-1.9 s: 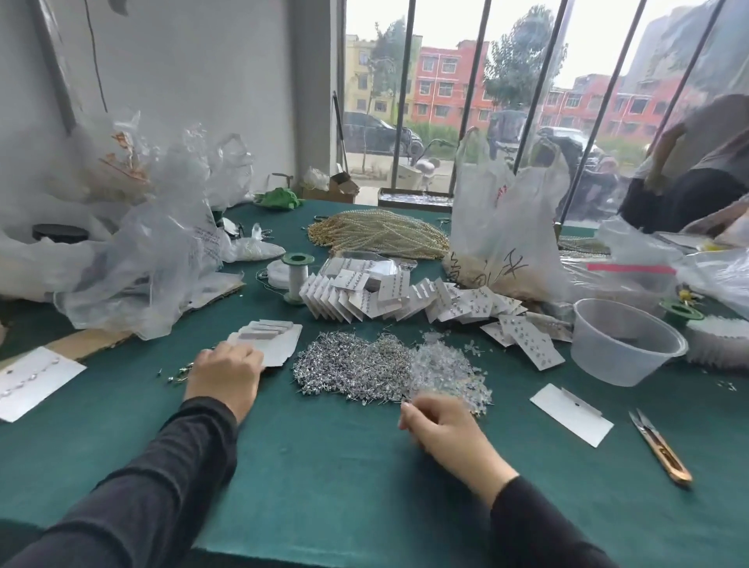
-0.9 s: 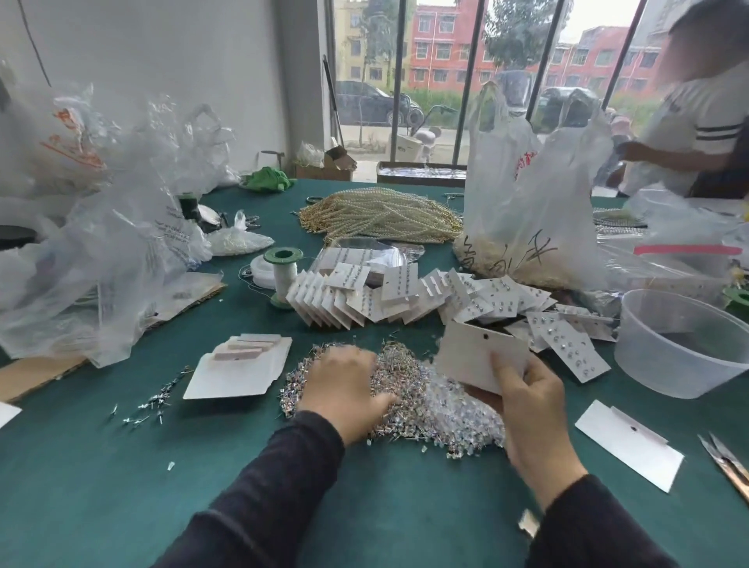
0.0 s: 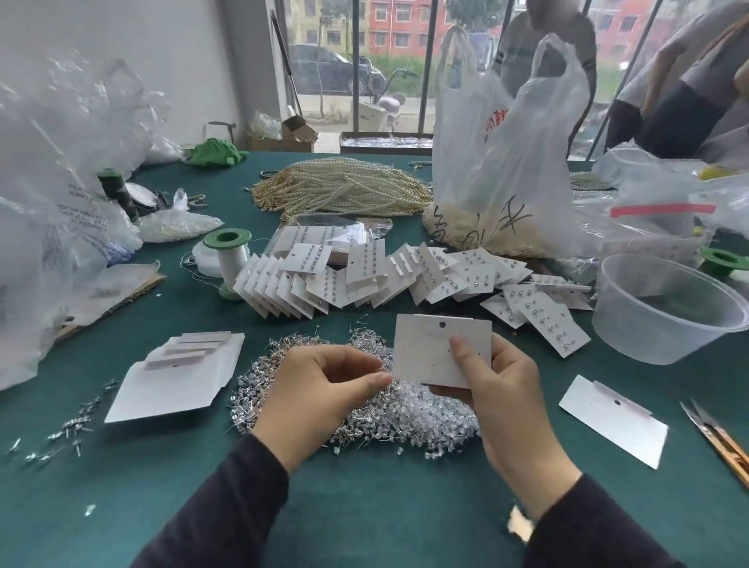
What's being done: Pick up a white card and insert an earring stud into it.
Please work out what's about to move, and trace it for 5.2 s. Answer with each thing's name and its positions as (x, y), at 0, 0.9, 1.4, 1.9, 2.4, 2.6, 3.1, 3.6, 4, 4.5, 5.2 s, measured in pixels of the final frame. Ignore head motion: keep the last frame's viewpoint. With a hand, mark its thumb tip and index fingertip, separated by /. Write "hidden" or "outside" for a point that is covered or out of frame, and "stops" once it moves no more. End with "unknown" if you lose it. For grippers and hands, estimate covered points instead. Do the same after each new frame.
white earring display card: (441, 350) (428, 364) (408, 325) (368, 336) (385, 344) (385, 345) (387, 344) (383, 341) (386, 341) (391, 343) (392, 343)
left hand: (395, 382)/(387, 373) (386, 366)/(387, 374) (379, 358)/(378, 363) (375, 365)/(381, 373) (388, 374)/(392, 382) (391, 375)/(397, 383) (391, 374)/(400, 388) (388, 371)/(396, 387) (384, 375)/(393, 396) (387, 374)/(400, 395) (385, 367)/(387, 395)
right hand: (451, 335)/(442, 331) (432, 352)/(426, 363) (498, 308)/(427, 349) (439, 378)/(443, 380) (415, 378)/(412, 371) (405, 382)/(404, 374) (395, 387)/(392, 389) (390, 385)/(388, 387) (400, 388)/(390, 387) (401, 388)/(392, 388) (394, 387)/(391, 394)

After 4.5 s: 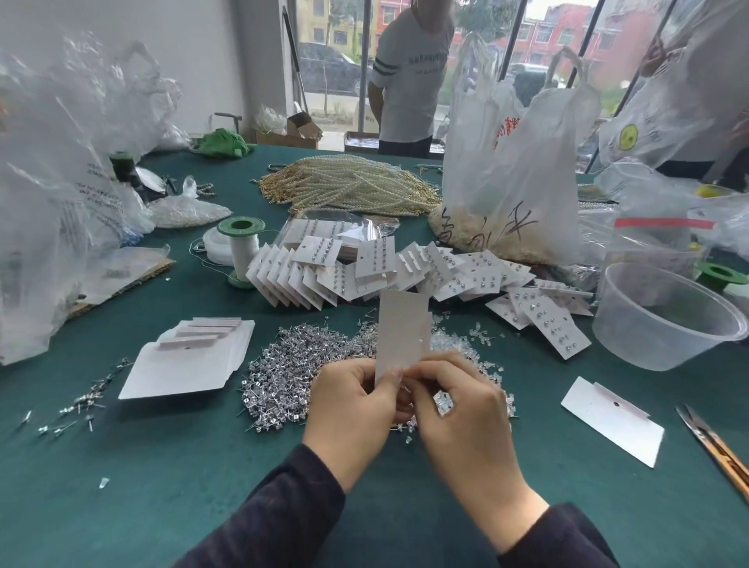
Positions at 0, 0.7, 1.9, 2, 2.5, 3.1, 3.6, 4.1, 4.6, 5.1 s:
white earring display card: (403, 335) (405, 335) (456, 383) (453, 385) (427, 401) (426, 393) (416, 369) (387, 369) (391, 401) (393, 407)
left hand: (398, 364)/(412, 384) (398, 357)/(399, 385) (373, 339)/(365, 376) (382, 338)/(373, 371) (415, 366)/(412, 380) (418, 366)/(401, 383) (438, 392)/(432, 364) (392, 337)/(374, 390) (391, 371)/(395, 388) (386, 372)/(387, 407)
right hand: (413, 378)/(404, 377) (407, 377)/(403, 383) (458, 348)/(440, 337) (457, 353)/(437, 341) (431, 366)/(430, 363) (428, 368)/(429, 365) (429, 366)/(420, 355) (457, 360)/(452, 353) (461, 369)/(459, 369) (436, 371)/(438, 370)

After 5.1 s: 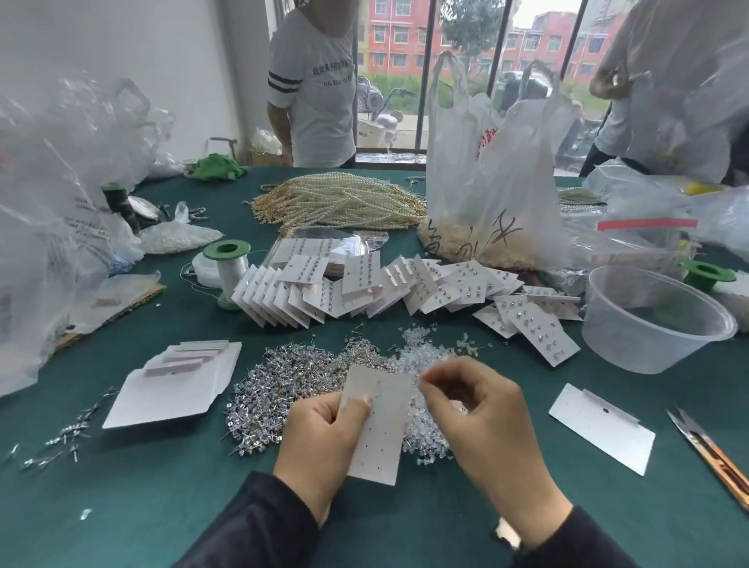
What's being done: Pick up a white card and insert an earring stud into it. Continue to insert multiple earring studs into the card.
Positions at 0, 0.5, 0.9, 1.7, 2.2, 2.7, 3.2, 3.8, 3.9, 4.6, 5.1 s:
white earring display card: (376, 424) (378, 424) (379, 426) (381, 437) (381, 437) (405, 399) (445, 386) (437, 401) (438, 398) (431, 403) (428, 406)
left hand: (367, 389)/(370, 424) (387, 399)/(366, 432) (385, 395)/(371, 429) (387, 396)/(370, 432) (382, 405)/(371, 434) (376, 364)/(380, 405) (367, 375)/(365, 376) (376, 379)/(365, 383) (375, 379)/(370, 382) (420, 413)/(415, 407) (413, 405)/(405, 404)
right hand: (416, 385)/(415, 385) (389, 401)/(387, 398) (389, 402)/(387, 401) (389, 406)/(390, 410) (389, 408)/(388, 412) (418, 375)/(415, 384) (429, 376)/(403, 354) (442, 400)/(392, 367) (435, 394)/(394, 361) (410, 401)/(387, 370) (404, 403)/(383, 375)

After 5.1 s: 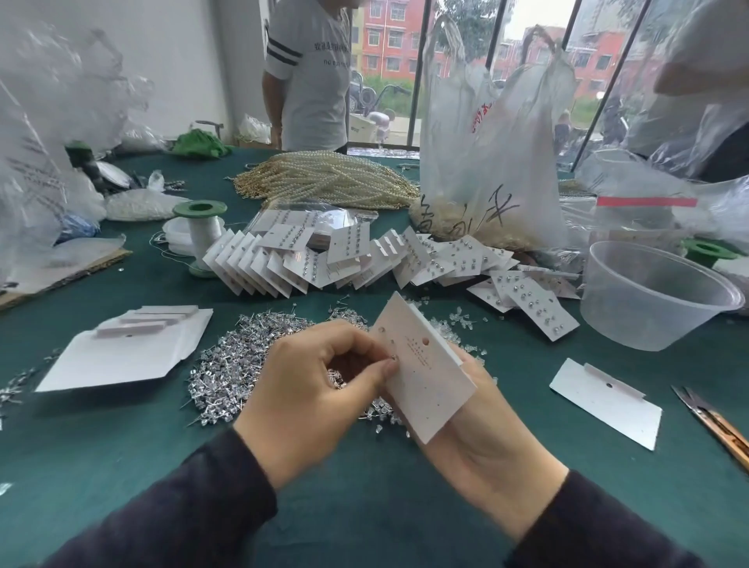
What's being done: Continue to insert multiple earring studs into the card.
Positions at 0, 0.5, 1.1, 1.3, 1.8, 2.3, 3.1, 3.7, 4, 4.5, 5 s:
white earring display card: (421, 367) (404, 380) (402, 374) (413, 368) (426, 358) (413, 380) (392, 352) (383, 345) (389, 349) (352, 345) (349, 357)
left hand: (404, 364)/(395, 364) (384, 373)/(374, 383) (383, 392)/(368, 406) (370, 384)/(363, 396) (396, 351)/(398, 343) (395, 350)/(389, 349) (378, 375)/(397, 362) (376, 362)/(416, 341) (390, 357)/(412, 336) (356, 342)/(359, 352) (352, 354)/(354, 349)
right hand: (394, 358)/(370, 337) (365, 361)/(375, 358) (378, 362)/(381, 356) (387, 356)/(391, 347) (395, 345)/(373, 328) (389, 367)/(361, 343) (378, 355)/(383, 352) (376, 348)/(371, 354) (379, 348)/(374, 353) (401, 350)/(396, 342) (430, 336)/(435, 343)

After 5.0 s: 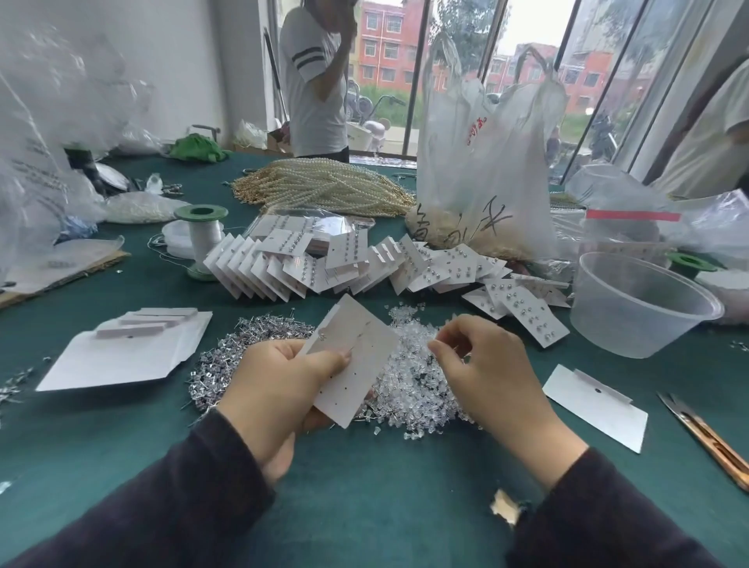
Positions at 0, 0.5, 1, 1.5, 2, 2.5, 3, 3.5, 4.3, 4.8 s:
white earring display card: (349, 360) (353, 363) (362, 374) (359, 372) (358, 374) (365, 384) (365, 386) (384, 359) (441, 327) (414, 348)
left hand: (352, 357)/(354, 352) (356, 358)/(355, 354) (382, 367)/(385, 368) (374, 367)/(377, 365) (370, 366)/(370, 360) (372, 368)/(356, 396) (372, 375)/(358, 396) (361, 298)/(379, 356) (350, 336)/(347, 342) (386, 370)/(394, 357)
right hand: (427, 341)/(432, 348) (422, 340)/(422, 348) (373, 366)/(372, 366) (372, 365)/(367, 363) (372, 365)/(366, 361) (372, 373)/(365, 373) (377, 373)/(374, 375) (397, 348)/(395, 354) (429, 340)/(402, 316) (388, 363)/(361, 339)

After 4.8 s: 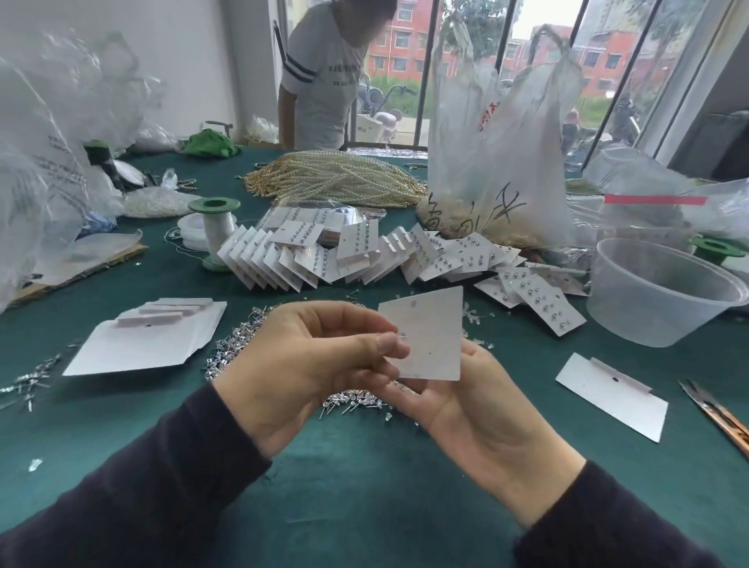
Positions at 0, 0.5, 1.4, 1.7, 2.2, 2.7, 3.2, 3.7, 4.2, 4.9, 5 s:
white earring display card: (424, 334) (413, 340) (393, 336) (393, 347) (458, 307) (444, 316) (417, 331) (407, 332) (394, 338) (379, 347) (380, 345)
left hand: (396, 354)/(403, 342) (402, 348)/(403, 342) (380, 318)/(401, 327) (408, 329)/(413, 333) (355, 351)/(351, 356) (359, 328)/(357, 327) (385, 346)/(400, 350) (383, 357)/(396, 355) (379, 351)/(391, 353) (380, 355)/(395, 349) (384, 361)/(393, 350)
right hand: (398, 348)/(371, 326) (392, 354)/(371, 330) (407, 337)/(406, 335) (409, 339)/(406, 334) (439, 317)/(439, 304) (422, 329)/(396, 308) (394, 352)/(375, 332) (386, 347)/(375, 335) (387, 342)/(386, 351) (399, 342)/(400, 342) (401, 341)/(402, 343)

